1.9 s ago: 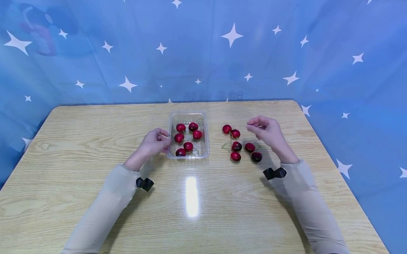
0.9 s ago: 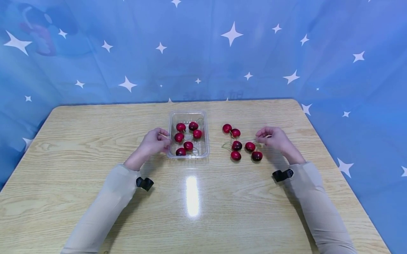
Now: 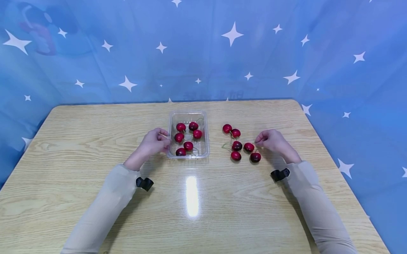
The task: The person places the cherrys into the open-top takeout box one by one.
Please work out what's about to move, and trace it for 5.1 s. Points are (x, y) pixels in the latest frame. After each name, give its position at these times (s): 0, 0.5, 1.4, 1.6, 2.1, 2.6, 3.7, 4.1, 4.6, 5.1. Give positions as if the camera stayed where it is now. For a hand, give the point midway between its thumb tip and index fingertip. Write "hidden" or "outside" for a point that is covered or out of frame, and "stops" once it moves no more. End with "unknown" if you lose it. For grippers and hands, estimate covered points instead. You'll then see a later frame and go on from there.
pair of red cherries: (252, 152) (252, 153) (247, 147) (247, 146) (245, 139) (240, 135) (221, 129) (211, 128) (196, 137) (192, 144)
right hand: (262, 144) (262, 144) (264, 139) (263, 137) (262, 133) (259, 129) (239, 122) (228, 122) (211, 129) (205, 135)

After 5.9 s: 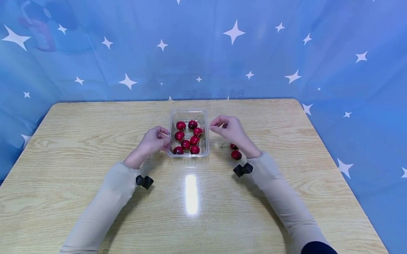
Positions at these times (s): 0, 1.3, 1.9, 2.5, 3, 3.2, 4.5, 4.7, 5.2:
pair of red cherries: (232, 130) (232, 130) (232, 130) (232, 129) (231, 128) (229, 124) (210, 118) (205, 119) (194, 125)
right hand: (215, 127) (238, 134) (238, 137) (241, 132) (243, 127) (243, 124) (225, 116) (220, 116) (208, 121)

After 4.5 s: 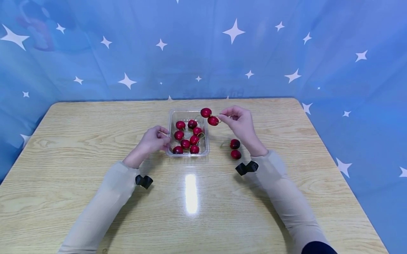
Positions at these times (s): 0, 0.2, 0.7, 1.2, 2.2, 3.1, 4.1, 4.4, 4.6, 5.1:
pair of red cherries: (210, 117) (205, 118) (194, 124) (187, 128) (187, 132) stops
right hand: (225, 115) (220, 116) (208, 121) (198, 125) (201, 125) (216, 131) (227, 144) (228, 146) stops

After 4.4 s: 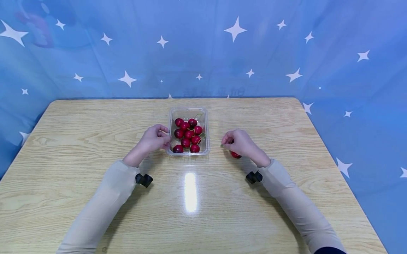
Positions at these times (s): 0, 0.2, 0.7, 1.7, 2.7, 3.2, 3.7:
pair of red cherries: (235, 152) (235, 152) (234, 153) (231, 146) (224, 136) (218, 132) (203, 133)
right hand: (229, 145) (229, 144) (231, 146) (231, 139) (229, 126) (224, 121) (211, 121)

